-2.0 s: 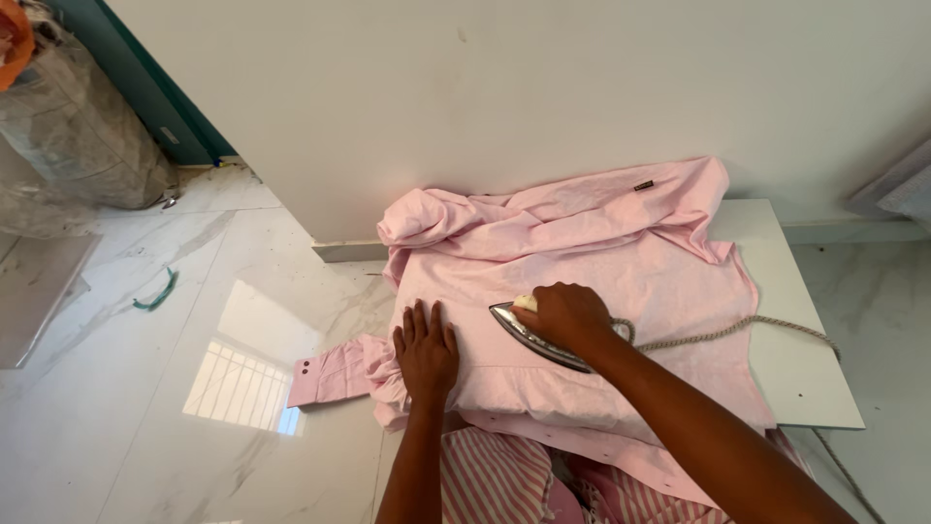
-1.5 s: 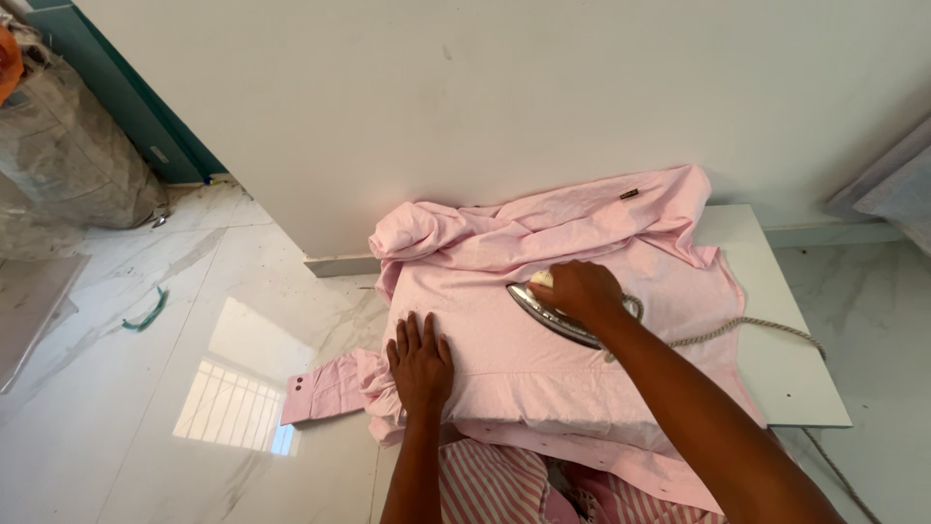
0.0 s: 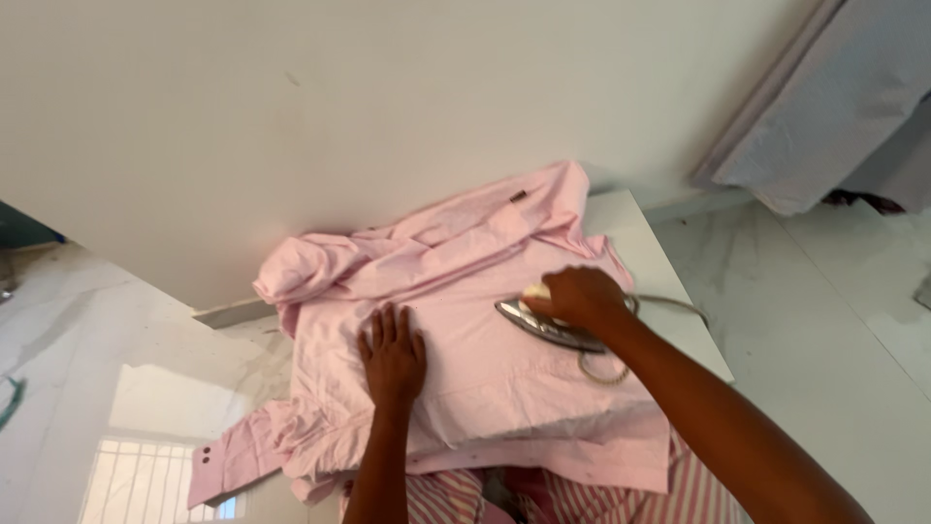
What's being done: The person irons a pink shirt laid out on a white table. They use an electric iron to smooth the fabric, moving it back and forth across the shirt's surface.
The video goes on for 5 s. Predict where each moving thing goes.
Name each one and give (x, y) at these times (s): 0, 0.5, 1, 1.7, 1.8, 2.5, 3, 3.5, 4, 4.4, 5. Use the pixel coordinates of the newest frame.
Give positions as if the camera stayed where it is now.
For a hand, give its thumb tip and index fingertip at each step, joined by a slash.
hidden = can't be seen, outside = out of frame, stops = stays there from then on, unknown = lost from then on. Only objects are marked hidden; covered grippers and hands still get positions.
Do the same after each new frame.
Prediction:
electric iron with cream handle and braided cord: (559, 319) (544, 297) (545, 294) (545, 294) (545, 294) (545, 294) (517, 323) (467, 339) (498, 333) (515, 327) (544, 310)
right hand: (523, 304)/(551, 296) (512, 291)/(536, 278) (523, 286)/(528, 262) (784, 369)/(786, 369) (814, 413)/(813, 418) (611, 326)/(608, 297) (484, 317)/(502, 302) (434, 326)/(465, 320) (466, 323)/(496, 315) (481, 317)/(513, 309) (512, 297)/(543, 292)

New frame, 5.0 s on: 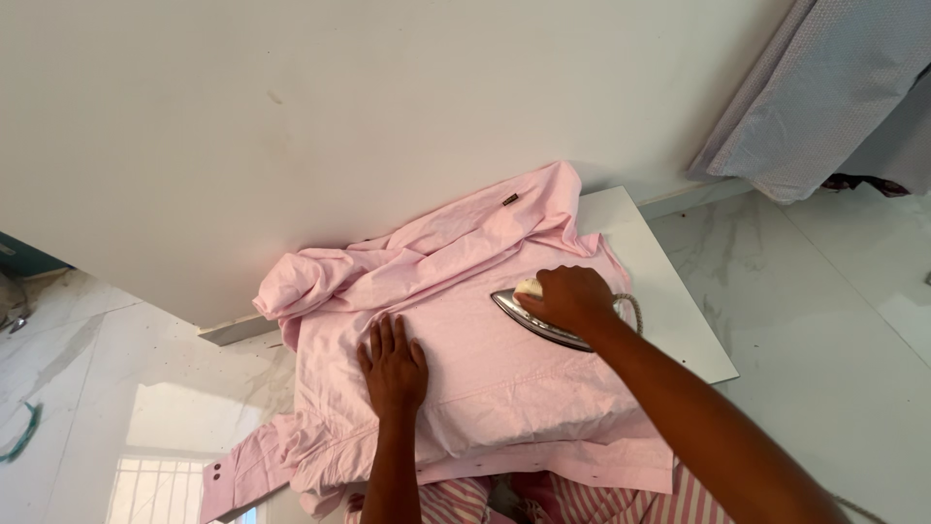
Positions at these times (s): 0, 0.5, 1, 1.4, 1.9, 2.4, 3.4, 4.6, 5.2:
electric iron with cream handle and braided cord: (550, 313) (571, 304) (577, 302) (580, 303) (586, 304) (586, 309) (620, 307) (533, 334) (556, 310)
right hand: (517, 301)/(548, 294) (539, 282)/(569, 279) (544, 280)/(575, 279) (549, 288)/(581, 281) (554, 287)/(584, 279) (558, 294)/(571, 287) (589, 281)/(622, 277) (499, 315)/(529, 309) (525, 288)/(558, 288)

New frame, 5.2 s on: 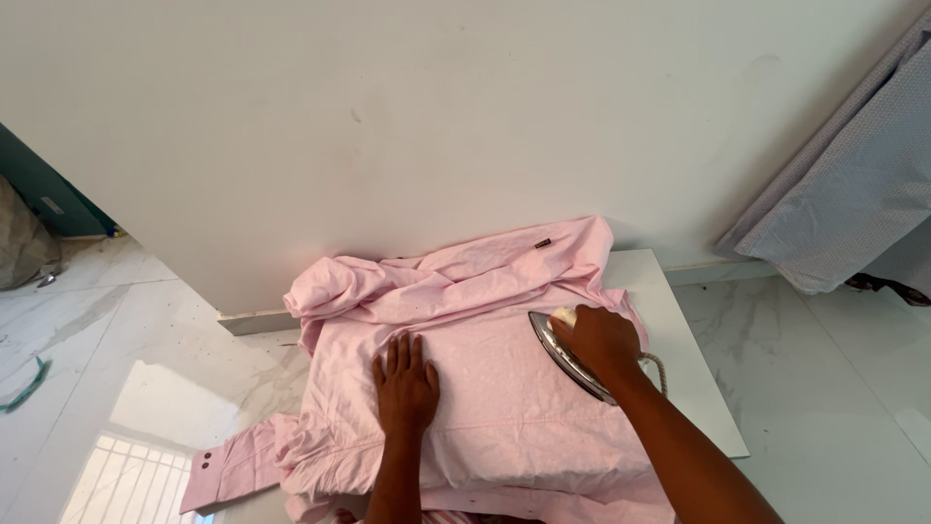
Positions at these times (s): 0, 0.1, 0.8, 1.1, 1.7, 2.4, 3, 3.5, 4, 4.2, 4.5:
electric iron with cream handle and braided cord: (579, 351) (582, 351) (596, 350) (600, 353) (608, 357) (454, 409) (389, 406) (388, 392) (392, 387) (400, 382) (407, 381)
left hand: (429, 363)/(413, 335) (428, 363)/(413, 336) (429, 364)/(414, 335) (428, 368)/(412, 340) (332, 401)/(311, 387) (301, 409)/(295, 391) (305, 410)/(300, 392) (310, 405)/(309, 400) stops
right hand: (552, 324)/(583, 329) (554, 321)/(583, 329) (568, 321)/(592, 325) (574, 325)/(589, 325) (580, 326)/(612, 331) (423, 405)/(450, 385) (348, 401)/(381, 384) (347, 380)/(378, 365) (355, 374)/(385, 361) (363, 371)/(393, 356) (370, 369)/(400, 356)

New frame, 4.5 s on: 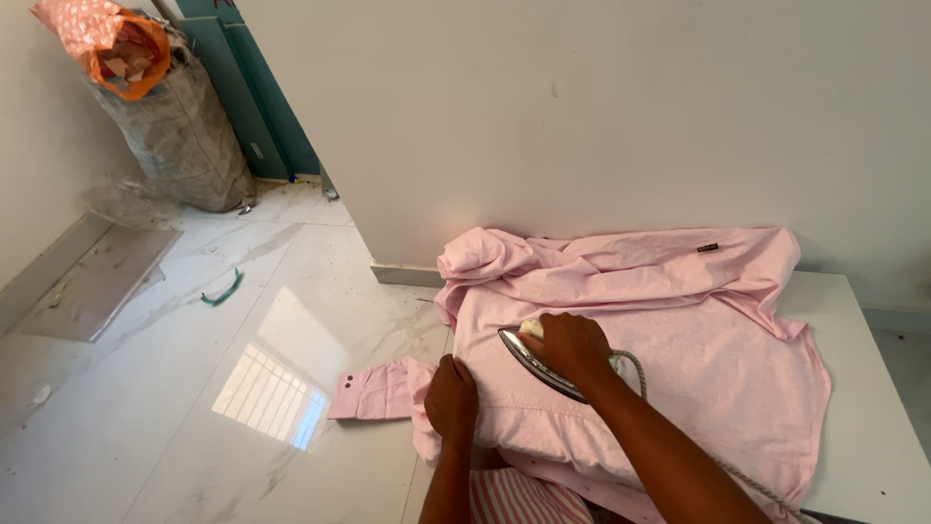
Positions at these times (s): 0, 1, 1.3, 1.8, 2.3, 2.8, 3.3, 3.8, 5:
electric iron with cream handle and braided cord: (551, 358) (570, 353) (580, 357) (591, 370) (537, 388) (534, 377) (557, 364) (595, 364) (658, 369)
right hand: (519, 338)/(546, 332) (538, 331)/(565, 326) (548, 334)/(574, 329) (559, 357)/(582, 345) (506, 383)/(528, 371) (500, 366)/(527, 356) (523, 346)/(551, 341) (561, 340)/(588, 337) (627, 342)/(655, 344)

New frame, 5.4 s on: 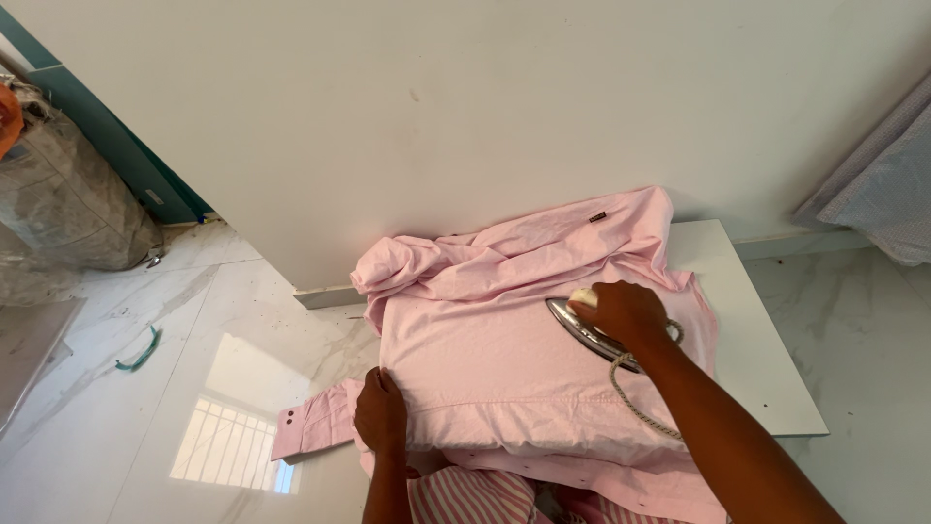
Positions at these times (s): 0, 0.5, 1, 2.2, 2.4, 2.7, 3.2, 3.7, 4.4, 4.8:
electric iron with cream handle and braided cord: (605, 327) (634, 322) (653, 319) (655, 320) (596, 319) (482, 356) (426, 374) (429, 374) (434, 380) (440, 388)
left hand: (384, 371)/(383, 374) (383, 372)/(380, 372) (383, 375)/(378, 372) (379, 376)/(370, 368) (378, 376)/(369, 366) (376, 377)/(367, 366) (365, 379)/(353, 360) (365, 376)/(353, 365) (374, 366)/(380, 377) (375, 366)/(380, 377)
right hand: (571, 306)/(597, 301) (602, 297)/(631, 295) (620, 291)/(651, 292) (619, 290)/(638, 290) (562, 302)/(580, 299) (447, 342)/(476, 333) (394, 368)/(423, 353) (395, 372)/(421, 353) (404, 384)/(426, 364) (412, 396)/(434, 375)

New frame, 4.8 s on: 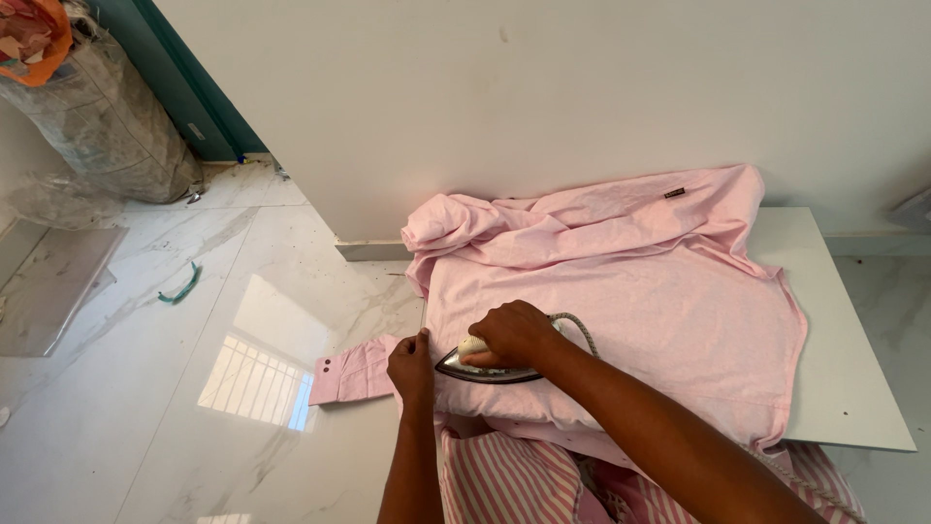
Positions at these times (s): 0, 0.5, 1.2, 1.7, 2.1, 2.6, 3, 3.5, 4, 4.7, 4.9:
electric iron with cream handle and braided cord: (495, 358) (495, 355) (520, 338) (556, 328) (578, 326) (616, 325) (653, 323) (697, 326) (733, 330) (745, 331) (748, 333)
right hand: (467, 363)/(488, 345) (466, 356)/(487, 338) (486, 328)/(509, 317) (519, 315)/(544, 306) (543, 310)/(568, 301) (581, 310)/(608, 303) (619, 304)/(648, 300) (666, 301)/(692, 298) (701, 300)/(731, 299) (715, 300)/(744, 304) (717, 302)/(745, 306)

